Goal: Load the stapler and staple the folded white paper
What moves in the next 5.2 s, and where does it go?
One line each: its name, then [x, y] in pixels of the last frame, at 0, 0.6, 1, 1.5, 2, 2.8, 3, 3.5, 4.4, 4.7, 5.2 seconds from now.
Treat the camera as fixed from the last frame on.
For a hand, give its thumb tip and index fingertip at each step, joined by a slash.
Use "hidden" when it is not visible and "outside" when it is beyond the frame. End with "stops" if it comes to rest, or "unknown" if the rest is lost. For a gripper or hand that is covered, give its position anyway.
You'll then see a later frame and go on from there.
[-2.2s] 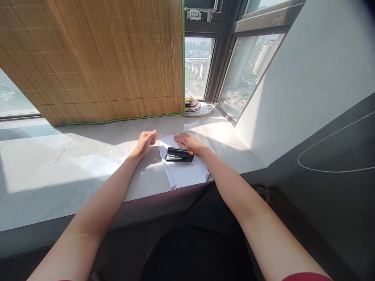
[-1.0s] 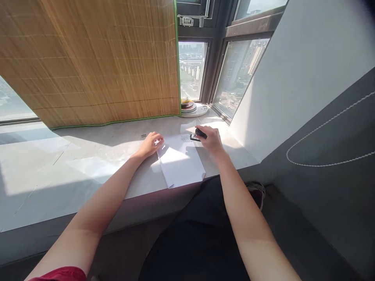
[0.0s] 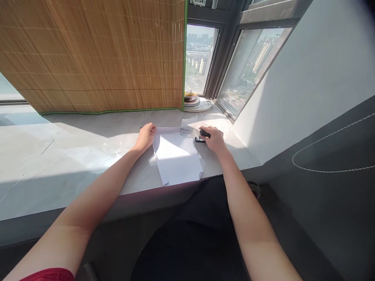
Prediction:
black stapler with orange button: [204, 137] [201, 137] [199, 137] [194, 136] [193, 136] [193, 136] [193, 136] [196, 135] [205, 129] [205, 126] [174, 147]
folded white paper: [177, 155] [176, 157] [180, 160] [184, 161] [184, 161] [184, 161] [184, 161] [183, 161] [182, 162] [182, 162] [179, 166]
left hand: [155, 130]/[156, 131] [156, 128]/[156, 132] [159, 130]/[159, 133] [160, 133]/[161, 135] [160, 133]/[161, 135] [160, 133]/[161, 136] [160, 133]/[161, 135] [161, 133]/[162, 135] [159, 132]/[160, 134] [161, 136]/[162, 133] [165, 142]/[169, 138]
right hand: [203, 136]/[199, 130] [199, 136]/[194, 130] [192, 136]/[190, 130] [189, 130]/[186, 131] [188, 131]/[186, 133] [188, 132]/[186, 136] [188, 132]/[186, 137] [186, 134]/[183, 135] [206, 129]/[205, 125] [206, 126]/[205, 120] [174, 146]/[171, 143]

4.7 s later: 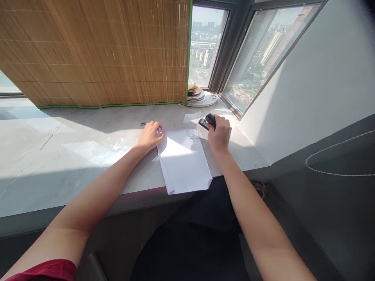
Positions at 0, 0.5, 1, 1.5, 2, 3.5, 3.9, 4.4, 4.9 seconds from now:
black stapler with orange button: [209, 123] [176, 144] [181, 148] [181, 147] [180, 142] [180, 148] stops
strip of staples: hidden hidden hidden hidden hidden [160, 123] [188, 107] [208, 118] [209, 120]
left hand: [162, 133]/[163, 130] [166, 139]/[171, 135] [166, 136]/[171, 134] [165, 135]/[169, 134] [161, 124]/[165, 123] [163, 121]/[160, 114] [149, 119]/[149, 118] [149, 124]/[152, 124] [162, 124]/[162, 121]
right hand: [210, 123]/[210, 116] [176, 144]/[173, 140] [196, 144]/[185, 141] [193, 149]/[182, 144] [183, 147]/[179, 141] [161, 128]/[153, 125] [187, 110]/[190, 104] [206, 120]/[206, 114] [176, 145]/[178, 138]

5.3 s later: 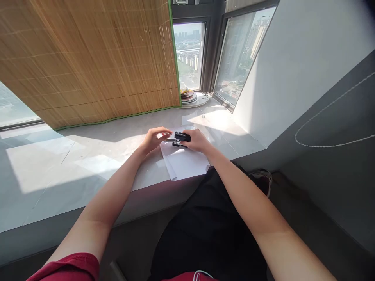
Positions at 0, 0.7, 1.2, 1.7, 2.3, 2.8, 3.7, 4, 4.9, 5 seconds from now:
black stapler with orange button: [182, 140] [182, 140] [188, 137] [181, 141] [191, 135] [203, 135] stops
folded white paper: [185, 157] [185, 157] [185, 157] [185, 157] [198, 147] [212, 143] [207, 145] [178, 154] [152, 161] [152, 161]
left hand: [172, 135]/[172, 134] [176, 143]/[174, 143] [173, 140]/[174, 140] [176, 141]/[172, 134] [154, 122]/[157, 128] [153, 122]/[157, 128] [117, 116]/[121, 131] [104, 119]/[115, 134] [99, 120]/[110, 133] [100, 119]/[113, 133]
right hand: [181, 142]/[182, 140] [182, 143]/[183, 141] [188, 140]/[187, 137] [179, 145]/[178, 140] [190, 139]/[189, 135] [219, 115]/[220, 124] [194, 123]/[195, 117] [166, 129]/[169, 123] unknown

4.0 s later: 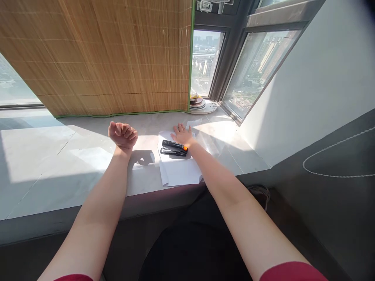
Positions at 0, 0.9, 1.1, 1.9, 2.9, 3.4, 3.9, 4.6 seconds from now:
black stapler with orange button: [174, 149] [174, 149] [174, 149] [182, 148] [218, 138] [213, 140] [209, 140] [209, 141]
folded white paper: [179, 161] [153, 165] [153, 165] [153, 165] [192, 163] [195, 172] [196, 174] [197, 175]
left hand: [111, 116]/[119, 133] [105, 117]/[115, 131] [107, 116]/[117, 131] [153, 119]/[154, 132] [192, 150]/[191, 141] [193, 154]/[199, 147] [193, 155]/[199, 145] [194, 158]/[202, 150]

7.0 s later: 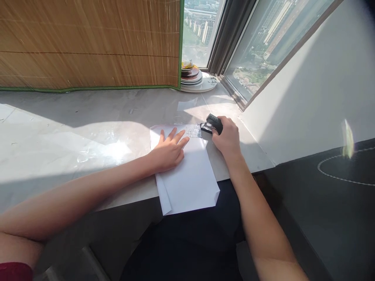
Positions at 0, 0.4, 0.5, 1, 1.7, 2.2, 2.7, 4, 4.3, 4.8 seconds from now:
black stapler with orange button: [213, 125] [192, 128] [186, 131] [170, 141] [168, 139] [161, 142] [170, 143] [169, 140] [169, 140] [164, 140]
folded white paper: [185, 169] [182, 166] [178, 166] [179, 167] [165, 176] stops
left hand: [180, 151]/[189, 139] [169, 136]/[176, 131] [165, 134]/[172, 129] [159, 129]/[164, 119] [139, 115]/[142, 109] [122, 124]/[126, 121] [132, 143]/[138, 140] [149, 163]/[151, 145] [147, 158]/[149, 139] [104, 124]/[134, 125]
right hand: [214, 127]/[214, 120] [194, 132]/[193, 123] [189, 136]/[187, 128] [171, 149]/[168, 139] [179, 132]/[178, 142] [163, 147]/[166, 147] [174, 153]/[173, 147] [182, 143]/[174, 143] [181, 144]/[171, 143] [166, 151]/[163, 143]

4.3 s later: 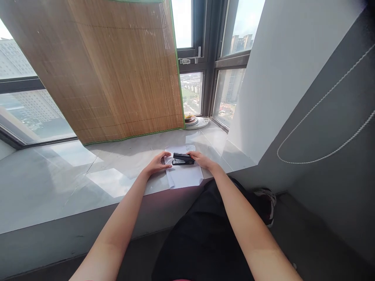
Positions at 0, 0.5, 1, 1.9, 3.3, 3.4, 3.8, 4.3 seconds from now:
black stapler with orange button: [183, 159] [180, 159] [170, 160] [180, 163] stops
strip of staples: hidden hidden [168, 152] hidden hidden hidden [198, 142] hidden
left hand: [172, 166]/[171, 156] [154, 147]/[164, 148] [154, 149]/[167, 151] [161, 151]/[159, 145] [142, 149]/[142, 151] [145, 149]/[145, 152] [156, 151]/[154, 148] [154, 154]/[154, 153]
right hand: [191, 156]/[185, 157] [182, 161]/[180, 157] [174, 159]/[166, 159] [178, 160]/[177, 155] [200, 143]/[197, 144] [201, 143]/[197, 143] [204, 147]/[200, 146] [199, 145]/[195, 142]

